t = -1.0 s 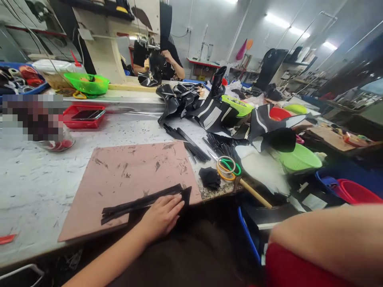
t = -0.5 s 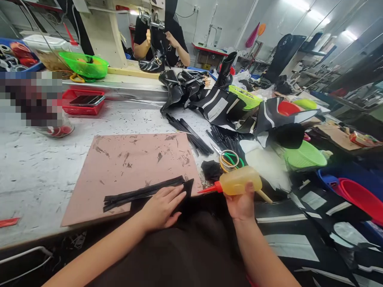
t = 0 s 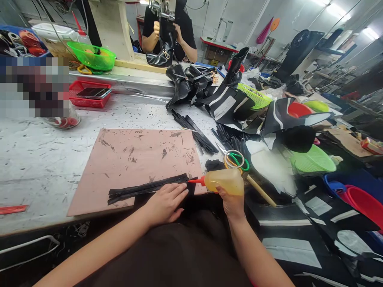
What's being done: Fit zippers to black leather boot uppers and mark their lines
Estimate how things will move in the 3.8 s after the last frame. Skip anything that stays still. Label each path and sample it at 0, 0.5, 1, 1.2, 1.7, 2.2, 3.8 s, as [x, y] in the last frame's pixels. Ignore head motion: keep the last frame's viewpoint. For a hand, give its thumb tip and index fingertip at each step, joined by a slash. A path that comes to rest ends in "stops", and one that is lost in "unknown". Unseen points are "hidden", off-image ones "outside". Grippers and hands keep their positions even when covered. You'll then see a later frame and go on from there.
glue squeeze bottle with red nozzle: [223, 182] [219, 182] [220, 182] [221, 183] [230, 184] [244, 138] hidden
left hand: [181, 207]/[188, 192] [181, 208]/[188, 192] [182, 208]/[189, 192] [182, 208]/[188, 192] [181, 206]/[188, 192] [181, 205]/[187, 192] outside
right hand: [216, 184]/[228, 173] [212, 184]/[226, 175] [213, 185]/[229, 175] [214, 185]/[230, 176] [222, 185]/[239, 177] [242, 142]/[236, 134] unknown

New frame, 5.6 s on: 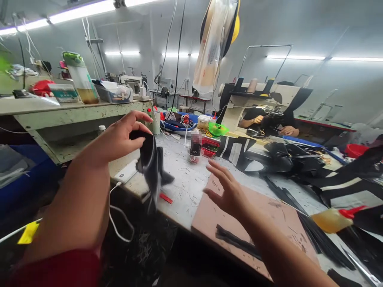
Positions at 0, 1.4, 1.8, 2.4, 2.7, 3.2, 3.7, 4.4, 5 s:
glue squeeze bottle with red nozzle: [334, 219] [334, 219] [340, 215] [355, 270] [325, 261] [323, 259] [333, 263] [334, 256] [332, 254]
black leather boot upper: [152, 167] hidden hidden [224, 240] [221, 247] [222, 249] [223, 249] [219, 245] [218, 243]
right hand: [206, 190]/[204, 167] [304, 205]/[301, 199] [339, 210]/[333, 206] [324, 275]/[323, 246] [318, 270]/[303, 252] [312, 263]/[304, 246] [326, 263]/[317, 252] [336, 255]/[324, 236] [338, 256]/[326, 234]

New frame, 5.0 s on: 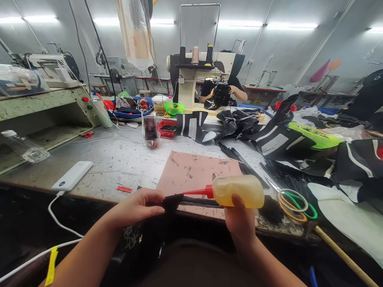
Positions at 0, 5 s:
glue squeeze bottle with red nozzle: [236, 191] [265, 160]
black leather boot upper: [157, 218] [98, 150]
left hand: [165, 211]/[166, 210] [203, 248]/[198, 249]
right hand: [233, 192]/[234, 179] [236, 263]/[226, 259]

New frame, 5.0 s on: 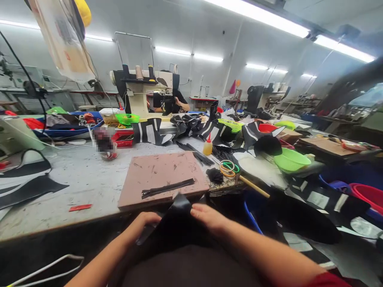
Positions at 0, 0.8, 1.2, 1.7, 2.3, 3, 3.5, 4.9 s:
black leather boot upper: [175, 219] [173, 212] [162, 218] [159, 203] [159, 205] [157, 201] [162, 203] [174, 198]
left hand: [169, 218]/[167, 224] [158, 219]/[166, 222] [148, 207]/[159, 207] [147, 200]/[151, 201] [146, 207]/[150, 208] [143, 201]/[149, 202] [161, 210]/[158, 195] [172, 212]/[171, 198]
right hand: [189, 210]/[187, 217] [186, 208]/[188, 201] [165, 212]/[174, 216] [161, 194]/[165, 197] [160, 196]/[165, 199] [162, 194]/[166, 197] [163, 194]/[167, 196] [179, 182]/[182, 182]

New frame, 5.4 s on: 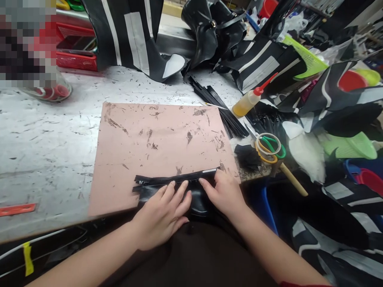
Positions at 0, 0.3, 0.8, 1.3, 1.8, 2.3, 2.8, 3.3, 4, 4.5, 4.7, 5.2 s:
black leather boot upper: [191, 203] [188, 202] [187, 202] [186, 201] [190, 203] [184, 198] [182, 195] [180, 196] [179, 196] [180, 201] [179, 200] [181, 197]
black zipper: [178, 179] [176, 179] [176, 178] [175, 178] [173, 175] [171, 175] [171, 175] [172, 176] [172, 176] [172, 177] [171, 177] [168, 178]
scissors with green and orange handles: [267, 146] [267, 146] [267, 146] [267, 146] [267, 146] [267, 146] [267, 146] [267, 146] [270, 161] [222, 206] [219, 204] [266, 187]
thin white tape roll: [269, 143] [269, 143] [269, 143] [269, 143] [269, 143] [273, 125] [268, 119] [209, 94] [192, 97] stops
left hand: [185, 215]/[190, 194] [187, 206]/[195, 192] [191, 200]/[198, 193] [196, 190]/[202, 186] [195, 181]/[210, 172] [191, 181]/[206, 172] [190, 181]/[206, 172] [189, 185]/[206, 174] [192, 185]/[206, 175] stops
right hand: [203, 178]/[209, 184] [203, 178]/[206, 181] [210, 177]/[211, 182] [209, 175]/[215, 181] [215, 179]/[211, 177] [274, 133]/[268, 134] [271, 128]/[265, 124] [216, 111]/[211, 105] [266, 163]/[267, 145] [213, 204]/[209, 194] [209, 202]/[205, 195] [265, 170]/[239, 174]

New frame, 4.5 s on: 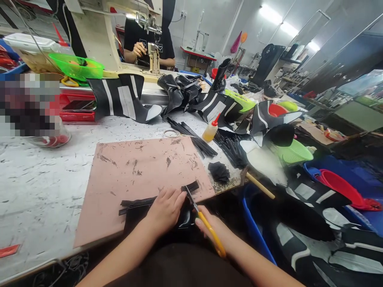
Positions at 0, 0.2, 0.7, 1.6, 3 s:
black zipper: [158, 200] [157, 200] [154, 200] [148, 206] hidden
scissors with green and orange handles: [205, 222] [202, 220] [235, 195] [237, 168] hidden
yellow-handled scissors: [69, 81] [69, 81] [69, 81] [69, 81] [59, 95]
left hand: [176, 203]/[185, 194] [175, 203]/[185, 194] [174, 201]/[185, 192] [181, 197]/[177, 191] unknown
right hand: [194, 219]/[193, 212] [190, 217]/[189, 213] [227, 180]/[213, 188] [237, 168]/[238, 161] [59, 102]/[54, 91]

